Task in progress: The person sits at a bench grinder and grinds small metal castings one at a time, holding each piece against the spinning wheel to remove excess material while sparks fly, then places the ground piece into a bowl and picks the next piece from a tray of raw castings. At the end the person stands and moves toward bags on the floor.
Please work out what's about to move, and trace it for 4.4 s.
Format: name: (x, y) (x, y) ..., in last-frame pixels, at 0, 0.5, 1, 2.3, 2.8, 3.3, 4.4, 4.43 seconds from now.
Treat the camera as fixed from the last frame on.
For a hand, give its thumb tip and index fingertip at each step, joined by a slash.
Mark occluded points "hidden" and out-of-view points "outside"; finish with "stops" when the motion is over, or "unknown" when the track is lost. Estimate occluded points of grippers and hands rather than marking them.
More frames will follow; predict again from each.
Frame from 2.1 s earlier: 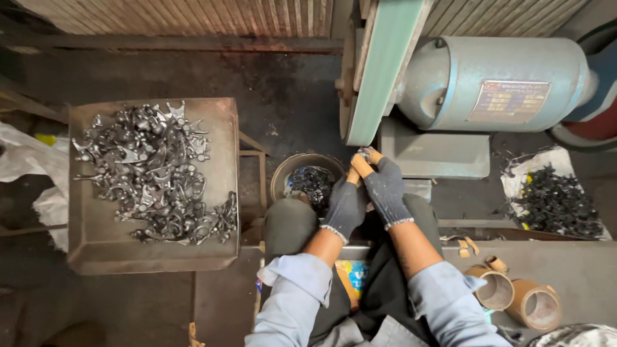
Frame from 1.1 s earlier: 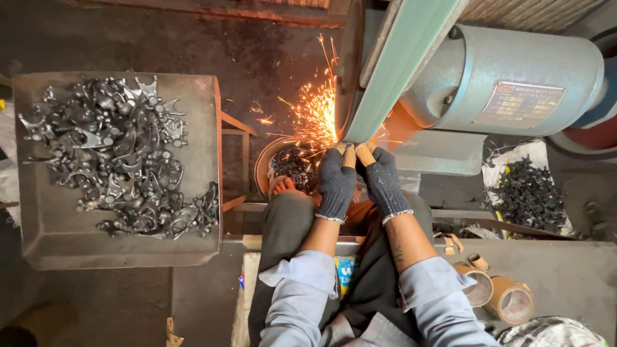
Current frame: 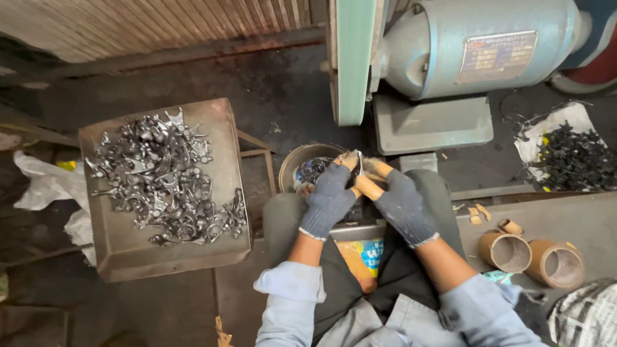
small forked metal casting: (359, 164) (352, 142) (357, 162) (349, 139) (371, 130) (349, 157) hidden hidden
left hand: (359, 186)/(353, 156) (360, 146)/(363, 141) (375, 188)/(360, 159) (362, 161)/(364, 156) (372, 143)/(378, 150) (271, 167)/(268, 164) (347, 172)/(350, 172) (346, 168)/(347, 168)
right hand: (363, 183)/(367, 164) (348, 153)/(345, 152) (360, 164)/(347, 169) (353, 143)/(347, 150) (382, 125)/(375, 128) (376, 145)/(375, 137) (356, 168)/(346, 153) (355, 161)/(345, 153)

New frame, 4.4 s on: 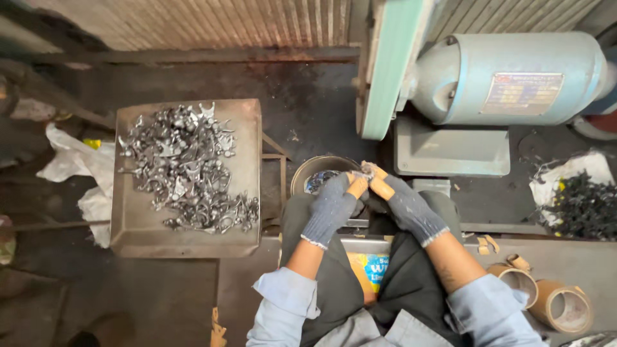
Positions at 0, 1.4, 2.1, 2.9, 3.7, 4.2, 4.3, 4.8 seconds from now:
small forked metal casting: (363, 175) (397, 153) (371, 151) (386, 154) (368, 153) (374, 154) (373, 156) (383, 155)
left hand: (364, 181)/(364, 182) (394, 169)/(390, 159) (372, 167)/(369, 160) (373, 161)/(383, 162) (370, 157)/(375, 152) (373, 159)/(370, 158) (375, 160)/(371, 162) (384, 161)/(378, 167)
right hand: (374, 176)/(364, 167) (402, 153)/(411, 136) (374, 152)/(377, 160) (380, 155)/(381, 154) (376, 150)/(371, 160) (383, 154)/(376, 160) (383, 154)/(376, 160) (393, 154)/(383, 159)

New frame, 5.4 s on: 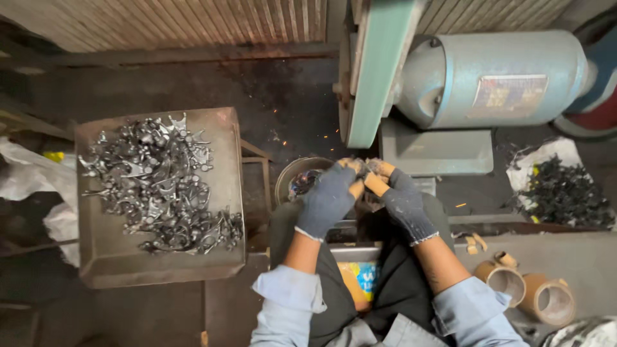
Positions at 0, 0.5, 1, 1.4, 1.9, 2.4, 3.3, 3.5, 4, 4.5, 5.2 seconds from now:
small forked metal casting: (362, 168) (359, 161) (363, 176) (371, 194) (348, 163) (353, 169) (373, 148) (365, 162) hidden hidden hidden
small forked metal casting: hidden hidden hidden hidden hidden hidden hidden hidden (277, 182) (352, 192) (367, 149)
left hand: (365, 186)/(360, 169) (363, 168)/(367, 162) (363, 200)/(360, 171) (378, 212)/(374, 183) (354, 161)/(360, 164) (364, 195)/(352, 160) (381, 153)/(386, 159) (333, 168)/(326, 161) (280, 191)/(265, 184) (345, 193)/(339, 194) (355, 156)/(357, 156)
right hand: (368, 174)/(363, 166) (354, 181)/(356, 157) (361, 195)/(362, 178) (383, 199)/(363, 191) (348, 168)/(348, 172) (355, 175)/(346, 173) (382, 137)/(374, 144) (385, 150)/(384, 144) (321, 214)/(318, 197) (357, 189)/(347, 199) (374, 155)/(364, 156)

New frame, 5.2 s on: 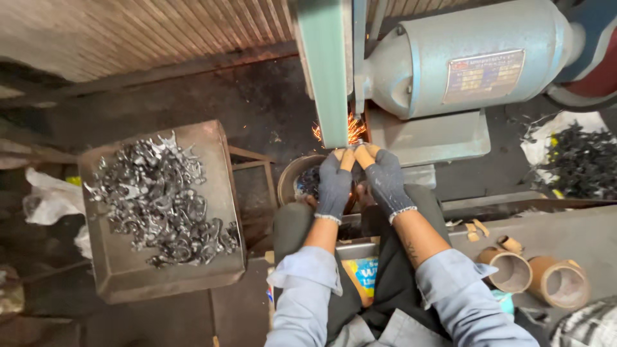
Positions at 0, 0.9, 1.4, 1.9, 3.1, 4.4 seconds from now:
small forked metal casting: (355, 146) (357, 167) (340, 153) (339, 151) (339, 151) (360, 149)
left hand: (342, 153)/(346, 153) (358, 181)/(352, 175) (347, 164)/(345, 161) (342, 162)/(334, 161) (341, 157)/(344, 152) (359, 153)/(355, 155)
right hand: (360, 151)/(353, 152) (359, 173)/(367, 150) (341, 151)/(345, 156) (350, 148)/(336, 150) (345, 150)/(343, 155) (370, 150)/(362, 154)

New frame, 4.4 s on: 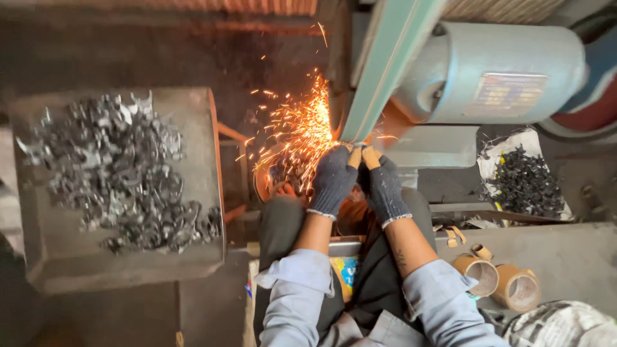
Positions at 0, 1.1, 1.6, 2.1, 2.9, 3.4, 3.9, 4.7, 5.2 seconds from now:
small forked metal casting: (358, 145) (351, 168) (360, 192) (333, 153) (335, 148) (364, 140) hidden hidden hidden
small forked metal casting: hidden hidden hidden hidden hidden hidden hidden (337, 185) (331, 144)
left hand: (356, 149)/(350, 149) (352, 175)/(356, 157) (366, 210)/(362, 179) (341, 148)/(347, 151) (347, 169)/(345, 164) (364, 155)/(369, 164) (216, 186)/(211, 182) (336, 193)/(326, 180) (336, 152)/(329, 151)
right hand: (368, 148)/(358, 150) (343, 188)/(349, 152) (364, 195)/(347, 185) (330, 158)/(340, 165) (341, 149)/(332, 155) (375, 135)/(369, 137) (353, 171)/(351, 161) (348, 183)/(339, 169) (339, 138)/(324, 142)

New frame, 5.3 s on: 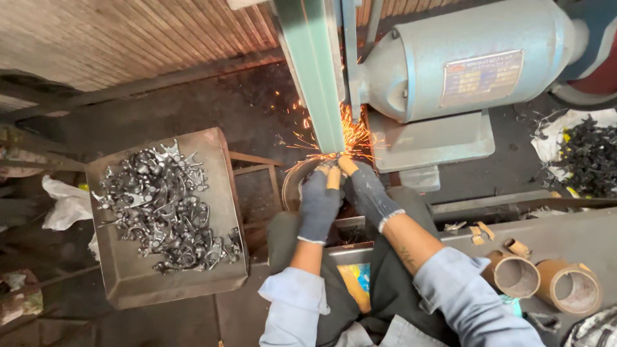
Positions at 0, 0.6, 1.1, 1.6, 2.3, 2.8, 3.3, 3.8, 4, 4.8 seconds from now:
small forked metal casting: (333, 161) (349, 151) (359, 170) (342, 153) (344, 162) (340, 154) (341, 156) (354, 155) (361, 154) (352, 168)
left hand: (341, 164)/(340, 159) (348, 153)/(353, 150) (356, 178)/(351, 167) (344, 165)/(342, 163) (349, 169)/(348, 161) (342, 160)/(348, 154) (341, 161)/(340, 160) (357, 165)/(353, 167) (363, 163)/(359, 163) (359, 188)/(356, 166)
right hand: (341, 157)/(332, 166) (356, 151)/(350, 152) (358, 171)/(366, 150) (342, 155)/(344, 164) (350, 160)/(345, 155) (342, 153)/(344, 161) (347, 153)/(344, 166) (361, 152)/(358, 164) (368, 151)/(363, 162) (358, 187)/(356, 161)

